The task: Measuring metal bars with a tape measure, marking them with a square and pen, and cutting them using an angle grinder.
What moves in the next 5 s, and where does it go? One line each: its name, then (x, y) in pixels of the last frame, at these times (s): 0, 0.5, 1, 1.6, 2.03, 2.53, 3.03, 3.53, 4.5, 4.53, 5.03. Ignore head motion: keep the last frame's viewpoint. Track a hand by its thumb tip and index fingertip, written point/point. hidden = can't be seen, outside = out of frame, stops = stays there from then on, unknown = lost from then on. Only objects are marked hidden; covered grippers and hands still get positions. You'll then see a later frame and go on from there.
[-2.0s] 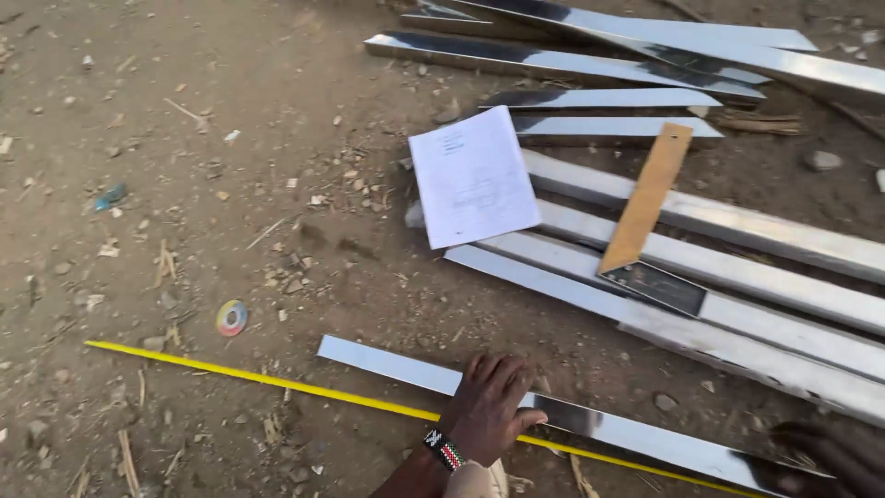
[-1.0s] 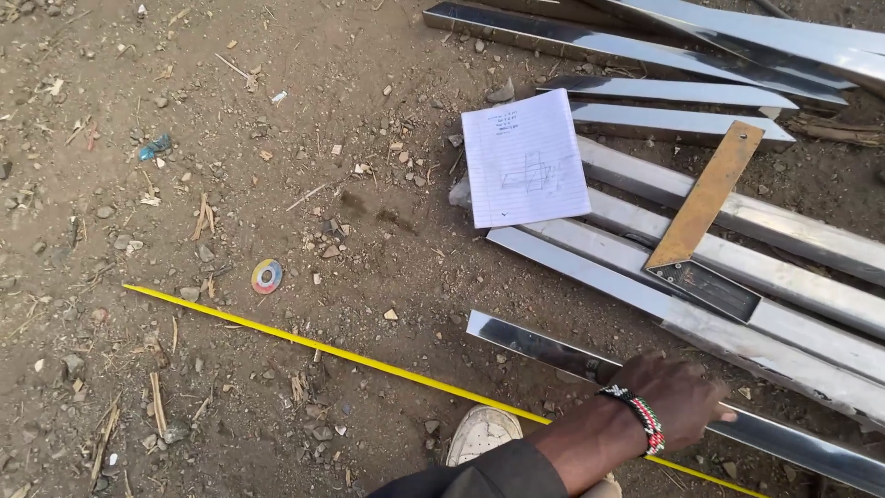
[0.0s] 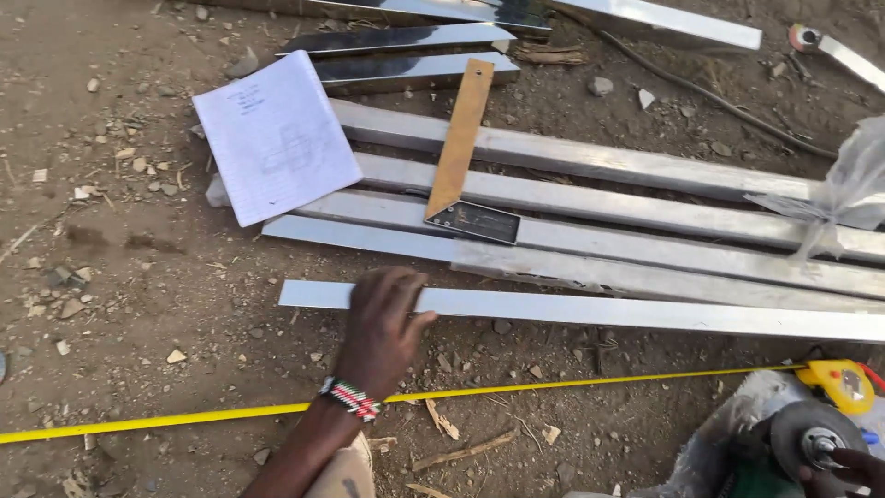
long shiny square metal bar: (608, 311) (626, 307) stops
yellow tape measure: (839, 383) (839, 383) (843, 380) (839, 376) (860, 381) (848, 369) hidden hidden hidden hidden hidden
blue marker pen: hidden (877, 436) (872, 438) (867, 440) (864, 441) (644, 390) (340, 319) (326, 282) (378, 301) (390, 295) (395, 311)
try square with brass-coloured blade and black handle: (454, 169) (454, 169) (454, 169) (454, 169) (454, 169) (454, 169) (454, 169) (457, 171) (371, 308) (368, 307) (378, 294)
left hand: (432, 314)/(423, 277) (356, 343)/(351, 307) (383, 407)/(391, 390) (401, 426)/(410, 403) (389, 417)/(389, 388) (414, 393)/(421, 379) (367, 328)/(377, 337) (344, 313)/(357, 312) (328, 352)/(303, 340) (325, 351)/(308, 342) (359, 348)/(374, 345)
right hand: (797, 469)/(835, 453) (884, 435)/outside (851, 415)/(872, 376) (827, 406)/(853, 357) (862, 454)/(851, 427) unknown

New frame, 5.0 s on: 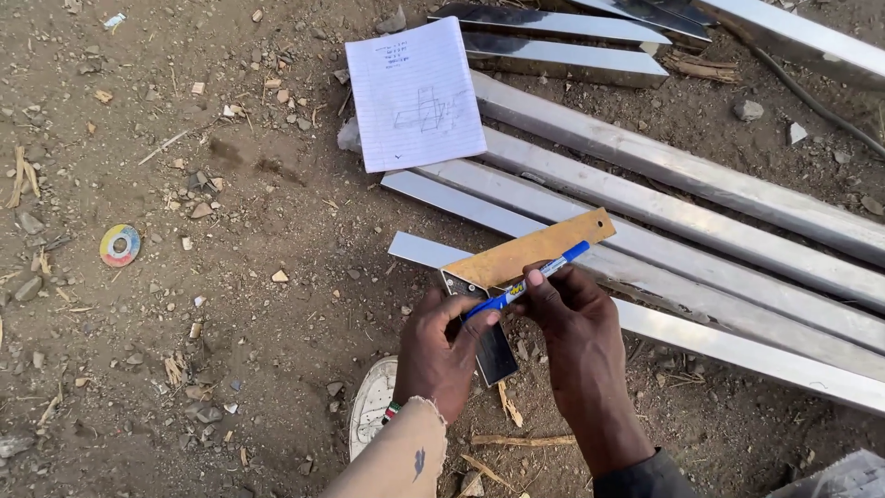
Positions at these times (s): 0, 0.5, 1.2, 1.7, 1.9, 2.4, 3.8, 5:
blue marker pen: (528, 282) (666, 235) (526, 318) (547, 283) (547, 268) (495, 281) (520, 286) (529, 281)
try square with brass-coloured blade and black handle: (505, 263) (509, 277) (517, 269) (486, 259) (459, 242) stops
left hand: (494, 307)/(487, 312) (477, 301)/(478, 325) (494, 323)/(497, 317) (441, 305)/(433, 288) (428, 296)/(376, 263) (463, 264)/(464, 253) (464, 264)/(463, 266) (401, 261)/(390, 276)
right hand: (531, 275)/(520, 273) (659, 232)/(647, 219) (531, 325)/(511, 307) (553, 294)/(540, 267) (545, 286)/(539, 269) (492, 293)/(492, 288) (520, 293)/(520, 291) (515, 274)/(518, 270)

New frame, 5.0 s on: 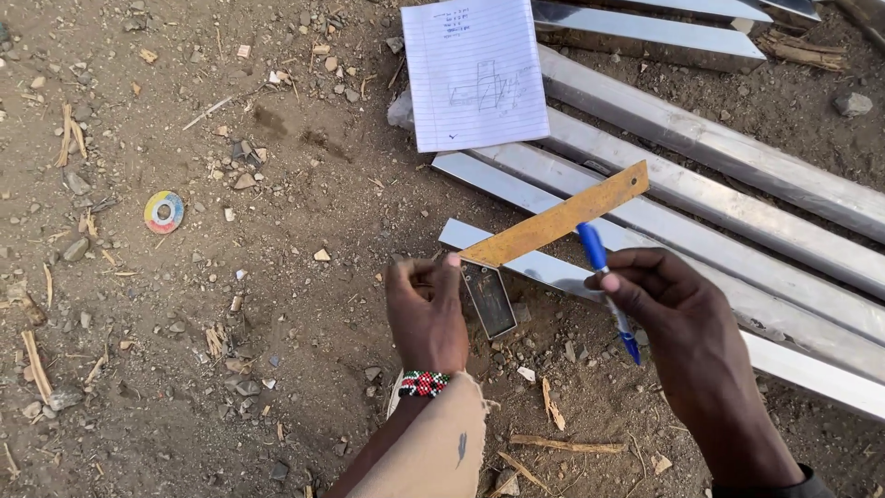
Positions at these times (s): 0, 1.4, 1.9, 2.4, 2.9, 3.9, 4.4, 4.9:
long shiny square metal bar: (774, 360) (774, 360) (774, 360) (714, 322) (705, 324) (686, 340) (681, 342) (672, 338)
blue marker pen: (610, 293) (550, 172) (525, 177) (570, 256) (579, 266) (567, 290) (567, 290) (579, 271)
try square with brass-coloured blade and black handle: (526, 237) (516, 216) (507, 210) (506, 209) (504, 218) (492, 238) stops
left hand: (463, 257)/(446, 270) (479, 245)/(478, 251) (468, 238)/(467, 245) (467, 239)/(462, 253) (467, 252)/(445, 244) (450, 268)/(424, 259) (450, 267)/(425, 258) (451, 265)/(428, 251)
right hand: (596, 284)/(596, 279) (512, 174)/(517, 184) (520, 155)/(519, 140) (559, 246)/(560, 244) (559, 264)/(564, 254) (551, 285)/(549, 275) (551, 284)/(548, 273) (553, 263)/(544, 248)

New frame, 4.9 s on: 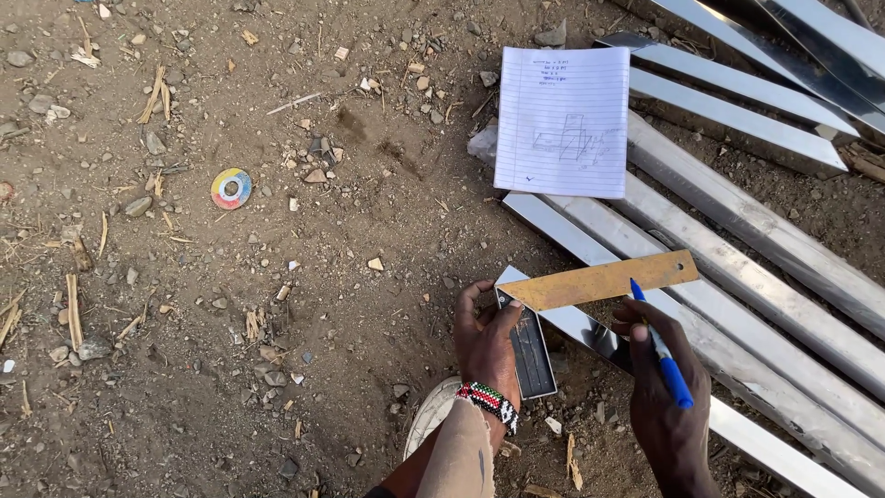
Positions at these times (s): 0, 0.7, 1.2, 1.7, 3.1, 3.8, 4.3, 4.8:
long shiny square metal bar: (740, 430) (739, 430) (729, 428) (729, 428) (729, 428) (832, 483) (822, 463) (825, 468)
blue marker pen: (660, 344) (646, 341) (596, 279) (559, 256) (712, 355) (726, 382) (731, 368) (733, 373)
try square with brass-coloured blade and black handle: (567, 288) (566, 288) (559, 292) (559, 289) (571, 289) (597, 291) (605, 275) (579, 256)
left hand: (517, 304)/(494, 285) (518, 305)/(493, 285) (520, 304)/(495, 280) (518, 297)/(495, 274) (521, 310)/(496, 286) (547, 306)/(549, 315) (589, 324)/(530, 311) (579, 313)/(553, 313)
right hand: (637, 332)/(622, 311) (624, 325)/(613, 307) (561, 279)/(551, 278) (528, 256)/(528, 266) (683, 355)/(687, 347) (671, 395)/(711, 387) (671, 386)/(708, 371) (676, 387)/(705, 371)

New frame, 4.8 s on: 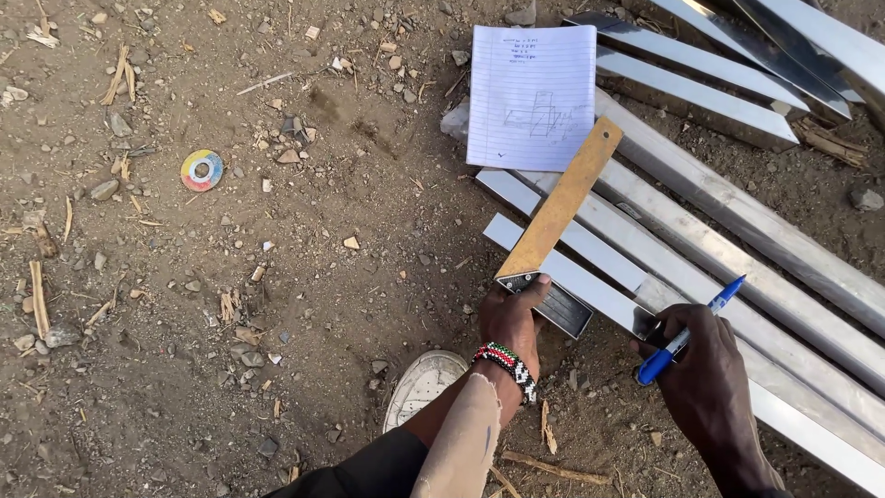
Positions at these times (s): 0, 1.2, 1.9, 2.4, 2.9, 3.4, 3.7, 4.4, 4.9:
long shiny square metal bar: (767, 407) (767, 409) (749, 402) (749, 402) (749, 402) (749, 402) (749, 402) (749, 402) (785, 422)
blue marker pen: (690, 331) (693, 333) (601, 215) (547, 209) (547, 212) (555, 206) (558, 204) (680, 279) (655, 315)
right hand: (639, 347)/(664, 330) (641, 351)/(670, 337) (551, 215)/(549, 231) (512, 216)/(532, 252) (513, 218)/(532, 253) (519, 211)/(524, 225) (522, 207)/(527, 212) (649, 257)/(645, 246) (615, 323)/(623, 296)

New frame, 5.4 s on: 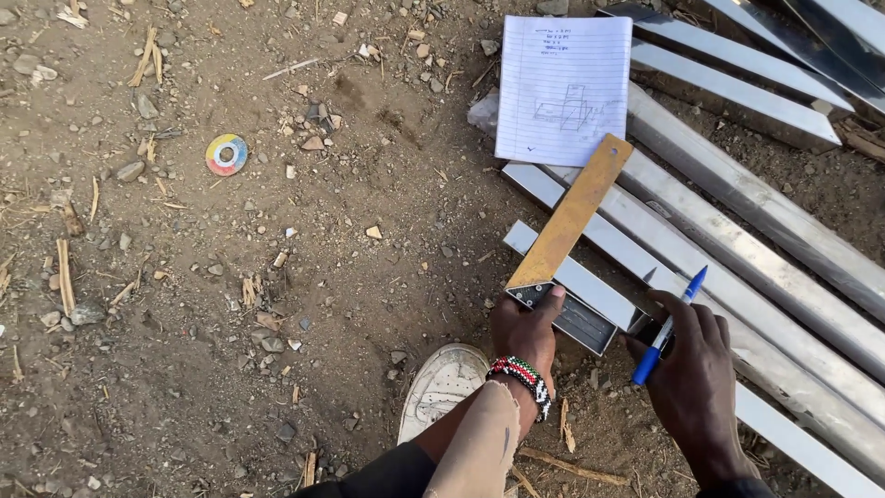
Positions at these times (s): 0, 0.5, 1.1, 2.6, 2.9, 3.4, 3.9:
long shiny square metal bar: (761, 418) (753, 429) (782, 430) outside stops
blue marker pen: (669, 326) (655, 345) (657, 334) outside outside (672, 396) (669, 358)
try square with brass-coloured blade and black handle: (557, 241) (614, 249) (468, 222) (722, 333) (610, 361) (640, 349) (622, 313)
left hand: (558, 288)/(540, 301) (558, 293)/(559, 291) (502, 285)/(516, 274) (634, 351)/(616, 342) (633, 452)/(628, 442) (597, 423)/(551, 375) (588, 376)/(593, 376)
right hand: (625, 346)/(657, 296) (614, 353)/(638, 319) (648, 357)/(653, 310) outside outside (625, 372)/(670, 364) (628, 341)/(664, 331)

